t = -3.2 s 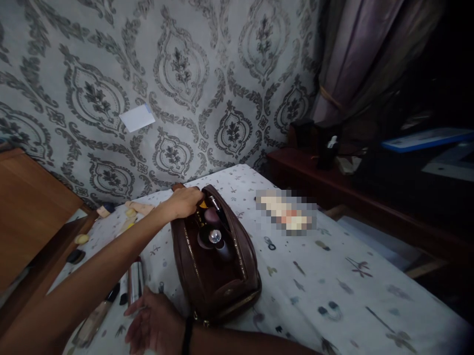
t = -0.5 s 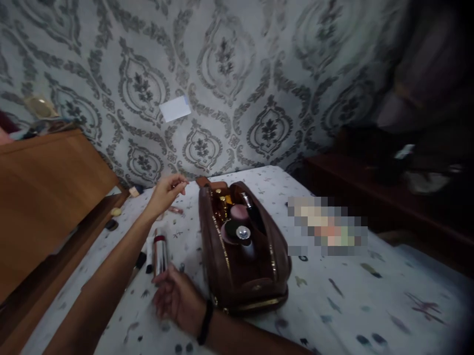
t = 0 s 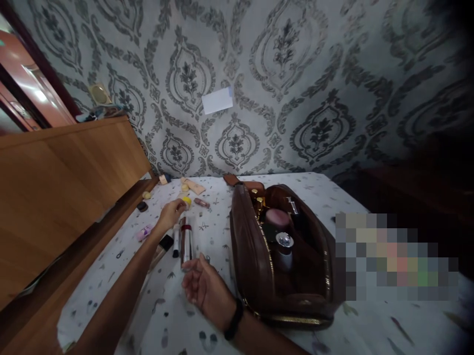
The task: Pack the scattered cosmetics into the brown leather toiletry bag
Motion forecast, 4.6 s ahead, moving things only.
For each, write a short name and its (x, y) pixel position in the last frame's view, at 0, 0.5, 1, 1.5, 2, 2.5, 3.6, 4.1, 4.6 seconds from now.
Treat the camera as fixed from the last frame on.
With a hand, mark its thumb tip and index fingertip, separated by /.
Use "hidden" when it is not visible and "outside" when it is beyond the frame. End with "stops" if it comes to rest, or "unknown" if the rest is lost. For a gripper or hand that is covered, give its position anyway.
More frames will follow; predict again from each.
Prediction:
pink lip gloss: (201, 203) (201, 203) (203, 198) (192, 218) (192, 254) (188, 259) (184, 258) (195, 236) (261, 191)
left hand: (184, 206)/(186, 207) (199, 206)/(206, 202) (204, 202)/(205, 202) (190, 214)/(190, 205) (192, 242)/(192, 237) (189, 242)/(195, 243) (175, 249)/(177, 243) (182, 225)/(183, 217) (251, 181)/(250, 175)
right hand: (201, 246)/(184, 267) (201, 250)/(183, 267) (201, 249)/(184, 266) (200, 248)/(187, 265) (197, 250)/(188, 264) (185, 266)/(187, 265) (197, 263)/(191, 261) (203, 248)/(186, 267) (198, 253)/(179, 275)

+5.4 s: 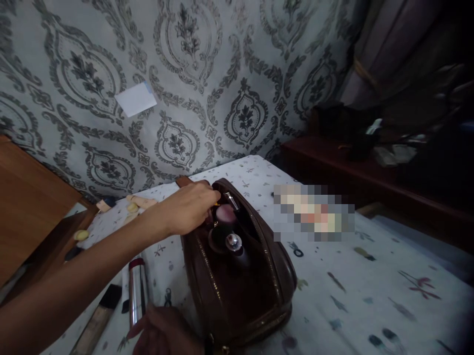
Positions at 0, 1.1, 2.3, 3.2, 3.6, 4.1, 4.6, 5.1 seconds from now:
white tube with black cap: (126, 289) (126, 289) (126, 289) (94, 296) (110, 319) (136, 308) (101, 311) (105, 315)
left hand: (203, 209)/(209, 214) (205, 209)/(215, 208) (127, 233)/(131, 233) (105, 271)/(112, 258) (120, 292)/(129, 266) (143, 330)/(144, 301) (105, 298)/(114, 291) (100, 305)/(114, 291)
right hand: (149, 292)/(131, 336) (147, 293)/(131, 339) (128, 327)/(129, 342) (128, 321)/(130, 323) (121, 330)/(126, 330) (130, 317)/(134, 313) (132, 313)/(134, 315) (140, 301)/(135, 321)

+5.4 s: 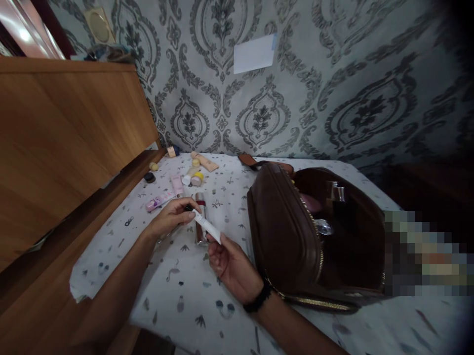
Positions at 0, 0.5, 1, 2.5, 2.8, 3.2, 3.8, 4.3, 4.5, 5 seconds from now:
white tube with black cap: (205, 224) (204, 224) (205, 225) (364, 203) (374, 207) (369, 210) (367, 216) (363, 215) (366, 217) (364, 227)
left hand: (198, 212)/(200, 213) (199, 214)/(200, 211) (199, 214)/(196, 210) (359, 176)/(349, 174) (376, 187)/(375, 184) (381, 195)/(384, 184) (371, 203)/(373, 194) (369, 209)/(372, 197) (382, 204)/(374, 199) (371, 211)/(380, 208)

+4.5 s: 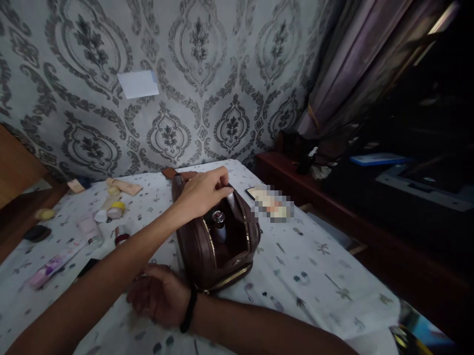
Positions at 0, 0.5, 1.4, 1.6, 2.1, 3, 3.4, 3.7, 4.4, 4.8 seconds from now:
left hand: (231, 191)/(226, 189) (229, 197)/(231, 194) (209, 189)/(222, 179) (206, 189)/(223, 183) (206, 177)/(218, 177) (98, 230)/(102, 227) (98, 240)/(105, 236) (102, 242)/(110, 237) (117, 206)/(113, 201) (118, 212)/(122, 205)
right hand: (139, 267)/(131, 282) (139, 266)/(129, 283) (141, 266)/(129, 281) (141, 265)/(127, 282) (141, 266)/(128, 282) (143, 264)/(131, 278) (141, 265)/(133, 265) (137, 269)/(129, 268) (139, 267)/(129, 276) (140, 267)/(128, 280)

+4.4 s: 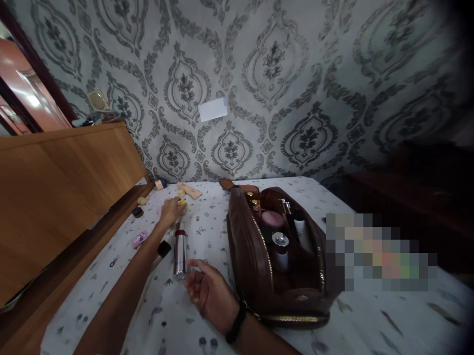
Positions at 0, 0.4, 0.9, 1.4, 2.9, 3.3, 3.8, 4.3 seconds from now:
small jar with yellow lid: (182, 204) (185, 208) (177, 216) (178, 223) (189, 265) stops
left hand: (183, 205)/(181, 201) (183, 210)/(186, 205) (180, 219)/(180, 208) (179, 227)/(183, 215) (200, 244)/(199, 256) (200, 245)/(202, 255) (198, 250)/(204, 250) (199, 249)/(203, 249)
right hand: (198, 259)/(188, 264) (198, 260)/(187, 267) (196, 261)/(188, 268) (195, 257)/(188, 261) (203, 249)/(192, 262) (202, 250)/(192, 259) (199, 252)/(193, 257) (200, 253)/(192, 258)

